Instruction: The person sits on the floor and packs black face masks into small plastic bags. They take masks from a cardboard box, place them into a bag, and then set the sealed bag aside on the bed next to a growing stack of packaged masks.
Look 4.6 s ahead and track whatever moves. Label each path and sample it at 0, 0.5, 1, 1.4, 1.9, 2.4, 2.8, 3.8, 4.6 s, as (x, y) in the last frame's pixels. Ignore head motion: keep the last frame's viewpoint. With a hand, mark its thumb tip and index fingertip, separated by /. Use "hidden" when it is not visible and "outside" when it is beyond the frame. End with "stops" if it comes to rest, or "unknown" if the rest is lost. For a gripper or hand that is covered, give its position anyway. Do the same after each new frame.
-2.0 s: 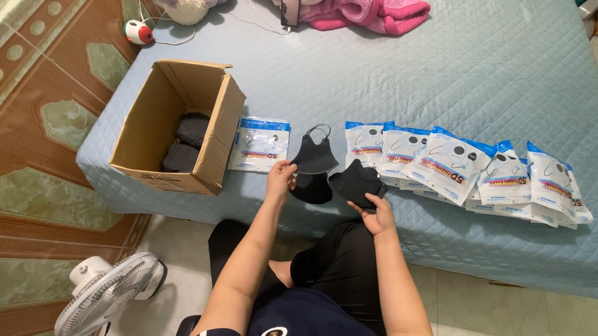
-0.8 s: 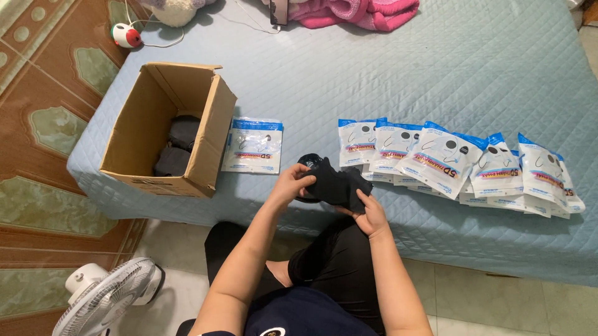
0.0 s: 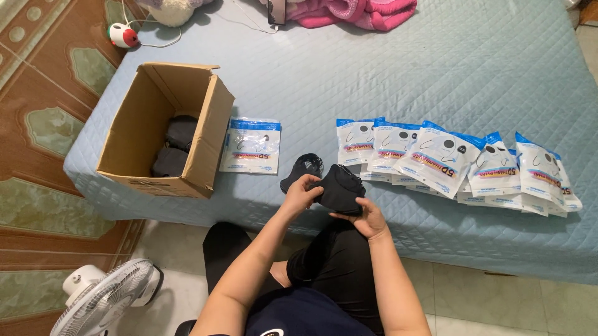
stack of black face masks: (342, 190) (339, 197) (332, 202) (339, 189) (346, 189) (356, 182) (346, 185) (316, 188) (318, 188)
black face mask: hidden hidden hidden hidden (327, 187) (299, 180) stops
left hand: (322, 190)/(321, 184) (341, 199)/(338, 188) (323, 168)/(323, 157) (316, 187)/(311, 173) (314, 180)/(312, 176) (287, 177)/(287, 173) (288, 179)/(289, 174) (299, 199)/(295, 166) (301, 201)/(297, 169)
right hand: (357, 195)/(343, 188) (348, 192)/(335, 193) (346, 196)/(333, 195) (352, 189)/(340, 185) (355, 187)/(347, 184) (366, 183)/(361, 182) (358, 184)/(351, 182) (322, 185)/(320, 187) (329, 185)/(323, 186)

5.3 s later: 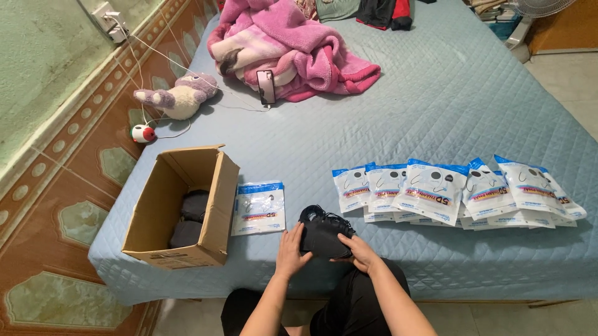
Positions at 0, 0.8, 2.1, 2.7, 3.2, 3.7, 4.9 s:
stack of black face masks: (328, 238) (330, 238) (338, 231) (336, 233) (337, 234) (352, 225) (343, 229)
black face mask: hidden hidden hidden hidden hidden (296, 219) (298, 233)
left hand: (310, 253)/(304, 222) (312, 252)/(308, 225) (317, 252)/(304, 225) (317, 239)/(308, 222) (313, 240)/(310, 228) (292, 230)/(291, 224) (290, 244)/(290, 235)
right hand: (338, 234)/(333, 235) (337, 234)/(337, 239) (346, 229)/(341, 229) (343, 232)/(338, 229) (343, 232)/(339, 229) (359, 226)/(354, 228) (354, 227)/(348, 227)

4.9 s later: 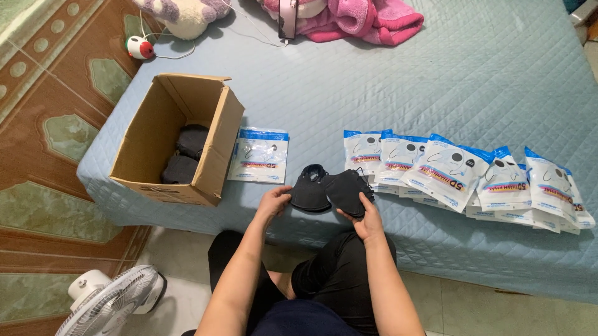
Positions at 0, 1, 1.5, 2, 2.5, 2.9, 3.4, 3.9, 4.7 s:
black face mask: hidden hidden hidden (309, 172) (309, 187) (305, 186) (305, 186) (305, 186) hidden
black face mask: hidden hidden hidden hidden hidden hidden hidden (328, 195) (311, 185)
left hand: (290, 196)/(290, 187) (314, 195)/(311, 188) (310, 195)/(312, 188) (292, 181)/(293, 176) (291, 193)/(290, 186) (290, 195)/(290, 186) (290, 190)/(286, 182) (315, 197)/(314, 194) (295, 187)/(293, 178)
right hand: (360, 191)/(353, 190) (346, 195)/(343, 190) (348, 196)/(345, 193) (359, 192)/(360, 189) (360, 191)/(362, 191) (357, 192)/(358, 191) (351, 194)/(351, 192) (340, 197)/(341, 190) (359, 191)/(359, 191)

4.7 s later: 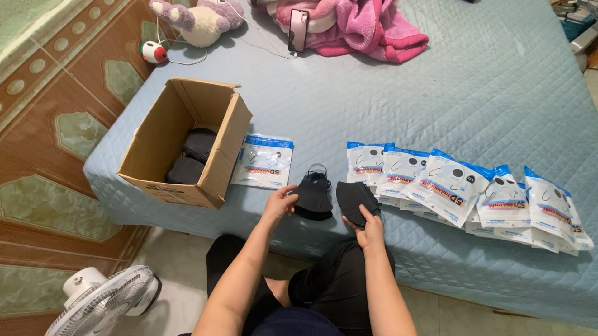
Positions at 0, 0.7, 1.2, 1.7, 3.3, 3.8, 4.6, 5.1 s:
stack of black face masks: (357, 202) (354, 204) (354, 204) (354, 206) (353, 212) (341, 220) (342, 221) (360, 209)
black face mask: hidden hidden hidden hidden hidden hidden (337, 220) (315, 197)
left hand: (297, 196)/(295, 186) (293, 196)/(294, 194) (292, 196)/(296, 198) (256, 240)/(259, 234) (255, 247)/(258, 246) (285, 238)/(287, 231) (316, 218)/(317, 217) (292, 196)/(293, 191)
right hand: (360, 203)/(360, 203) (359, 205)/(357, 203) (360, 206)/(358, 205) (360, 207)/(361, 209) (369, 206)/(352, 204) (356, 217)/(344, 219) (349, 219)/(343, 216) (369, 210)/(363, 210)

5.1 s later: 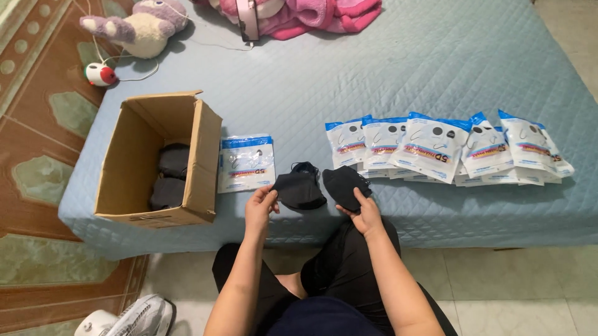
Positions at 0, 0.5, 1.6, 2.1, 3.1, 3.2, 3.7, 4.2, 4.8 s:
stack of black face masks: (346, 188) (349, 188) (341, 191) (339, 191) (335, 195) (333, 195) (332, 194) (345, 187) (346, 186)
black face mask: hidden hidden hidden hidden hidden hidden hidden (293, 174) (294, 193)
left hand: (275, 192)/(276, 187) (283, 201)/(282, 194) (311, 298)/outside unknown
right hand: (354, 187)/(349, 188) (359, 187)/(352, 187) (355, 189)/(346, 188) (352, 188)/(343, 189) (346, 194)/(335, 195) (345, 194)/(335, 194) (343, 194)/(337, 193) (353, 189)/(350, 188) (355, 188)/(352, 187)

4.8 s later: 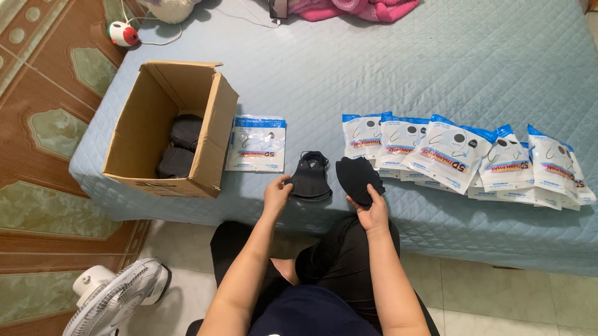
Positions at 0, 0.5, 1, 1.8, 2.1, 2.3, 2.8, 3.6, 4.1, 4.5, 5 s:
stack of black face masks: (359, 180) (355, 181) (348, 183) (342, 190) (353, 186) (357, 181) (352, 184) (340, 187) (338, 188) (341, 189) (360, 181)
black face mask: hidden hidden hidden (329, 192) (304, 180) (300, 166) (302, 181) (297, 178) stops
black face mask: hidden hidden hidden hidden hidden hidden hidden hidden hidden (327, 186) (311, 167)
left hand: (291, 186)/(289, 177) (303, 200)/(294, 170) (306, 199)/(298, 163) (311, 186)/(312, 181) (298, 171)/(299, 165) (290, 168)/(290, 160) (289, 184)/(286, 175) (314, 186)/(312, 174) (314, 187)/(311, 177) (308, 184)/(307, 180) (291, 174)/(290, 167)
right hand: (368, 183)/(365, 181) (366, 185)/(361, 181) (358, 188)/(353, 183) (351, 188)/(346, 184) (359, 184)/(354, 183) (367, 182)/(362, 182) (363, 183)/(357, 183) (346, 190)/(342, 184) (344, 191)/(343, 180) (346, 192)/(344, 184) (364, 184)/(364, 188)

